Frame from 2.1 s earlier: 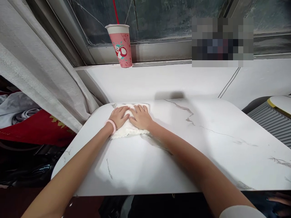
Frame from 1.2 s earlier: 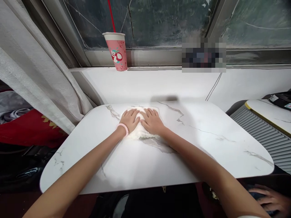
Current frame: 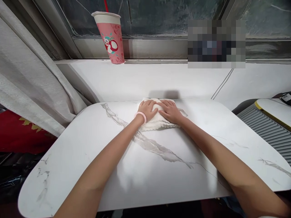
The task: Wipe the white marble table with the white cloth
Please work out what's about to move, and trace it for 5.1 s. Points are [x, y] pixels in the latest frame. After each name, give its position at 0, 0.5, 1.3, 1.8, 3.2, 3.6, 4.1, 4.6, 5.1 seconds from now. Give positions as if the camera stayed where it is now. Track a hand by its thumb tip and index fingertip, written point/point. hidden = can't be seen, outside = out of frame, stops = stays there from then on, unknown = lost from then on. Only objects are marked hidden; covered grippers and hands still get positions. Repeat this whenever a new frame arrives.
white cloth: [158, 114] [167, 108] [188, 138] [222, 156] [206, 113] [219, 128] [237, 157] [216, 158] [197, 132]
left hand: [157, 108]/[156, 103] [166, 101]/[164, 98] [189, 129]/[181, 119] [220, 147]/[207, 130] [205, 107]/[199, 101] [219, 121]/[209, 112] [235, 147]/[220, 131] [216, 148]/[204, 131] [197, 124]/[190, 114]
right hand: [159, 110]/[156, 104] [169, 102]/[165, 97] [192, 131]/[183, 120] [222, 150]/[211, 134] [208, 107]/[201, 102] [220, 122]/[212, 114] [235, 149]/[224, 133] [216, 148]/[207, 134] [197, 125]/[192, 116]

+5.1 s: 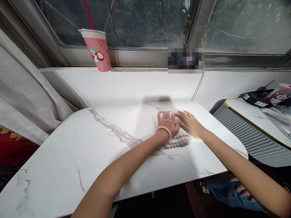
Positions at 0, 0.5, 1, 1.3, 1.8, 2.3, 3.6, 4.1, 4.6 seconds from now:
white cloth: [178, 130] [165, 112] [163, 111] [160, 115] [166, 147] [155, 149] [138, 113] [139, 134] [126, 161]
left hand: [177, 122]/[173, 115] [166, 105]/[164, 102] [162, 104]/[161, 101] [160, 109]/[158, 105] [165, 137]/[161, 126] [155, 138]/[154, 128] [137, 107]/[138, 103] [138, 126]/[139, 119] [127, 147]/[128, 136]
right hand: [178, 123]/[174, 116] [167, 105]/[165, 102] [164, 104]/[161, 101] [162, 108]/[159, 105] [168, 134]/[163, 126] [158, 136]/[154, 128] [140, 106]/[139, 103] [142, 125]/[139, 119] [129, 147]/[129, 137]

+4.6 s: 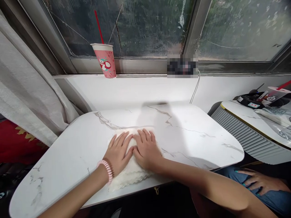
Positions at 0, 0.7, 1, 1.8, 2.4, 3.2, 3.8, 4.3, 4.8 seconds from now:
white cloth: [131, 159] [127, 123] [126, 119] [120, 121] [102, 169] [110, 124] [101, 119] [93, 129] [66, 175]
left hand: [132, 146]/[133, 136] [126, 114]/[129, 112] [125, 110]/[128, 109] [118, 114]/[121, 112] [102, 153]/[109, 142] [109, 117]/[112, 114] [100, 112]/[103, 109] [93, 122]/[98, 118] [67, 158]/[76, 148]
right hand: [134, 146]/[134, 136] [128, 115]/[129, 112] [128, 111]/[128, 109] [121, 116]/[121, 112] [104, 159]/[104, 144] [109, 120]/[110, 115] [100, 114]/[101, 110] [93, 127]/[96, 119] [62, 177]/[68, 155]

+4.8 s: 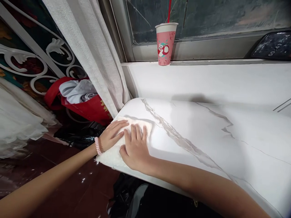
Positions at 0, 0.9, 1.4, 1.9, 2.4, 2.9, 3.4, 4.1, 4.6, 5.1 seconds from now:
white cloth: [124, 144] [139, 107] [137, 110] [132, 141] [151, 140] [164, 110] [169, 108] [174, 132] [189, 149] [189, 114]
left hand: [125, 131]/[129, 125] [139, 101]/[142, 98] [138, 103]/[140, 101] [132, 129]/[135, 123] [151, 129]/[153, 123] [163, 102]/[165, 100] [168, 100]/[169, 98] [172, 122]/[172, 116] [188, 137]/[186, 128] [189, 106]/[189, 104]
right hand: [122, 145]/[126, 130] [139, 104]/[140, 101] [138, 108]/[139, 103] [133, 140]/[133, 128] [154, 140]/[151, 129] [167, 108]/[163, 102] [172, 105]/[169, 100] [179, 131]/[173, 122] [194, 150]/[187, 135] [193, 111]/[188, 105]

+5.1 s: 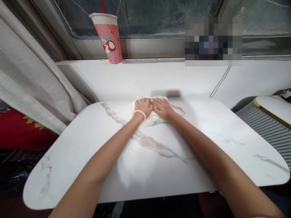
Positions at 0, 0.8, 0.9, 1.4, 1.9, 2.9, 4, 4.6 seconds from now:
white cloth: [152, 111] [156, 116] [158, 123] [180, 168] [179, 131] [174, 108] [239, 176] [197, 126]
left hand: [150, 104]/[151, 102] [154, 109]/[155, 105] [156, 114]/[157, 109] [179, 154]/[175, 138] [179, 121]/[176, 114] [175, 101]/[172, 97] [238, 170]/[220, 144] [197, 115]/[195, 109]
right hand: [154, 108]/[149, 103] [159, 114]/[155, 108] [161, 121]/[156, 113] [185, 165]/[174, 147] [181, 119]/[176, 117] [177, 100]/[172, 98] [230, 157]/[222, 148] [199, 114]/[195, 111]

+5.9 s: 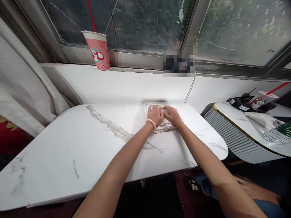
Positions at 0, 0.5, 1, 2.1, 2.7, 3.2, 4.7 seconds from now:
white cloth: [162, 119] [166, 147] [151, 135] [142, 109] [136, 143] [128, 155] [99, 137]
left hand: [162, 113]/[161, 107] [165, 139]/[162, 128] [148, 125]/[150, 121] [139, 102]/[141, 101] [133, 130]/[136, 125] [128, 139]/[131, 130] [94, 128]/[98, 121]
right hand: [164, 112]/[161, 110] [167, 137]/[163, 132] [152, 126]/[149, 122] [143, 103]/[141, 102] [137, 133]/[135, 125] [131, 142]/[128, 136] [97, 130]/[101, 122]

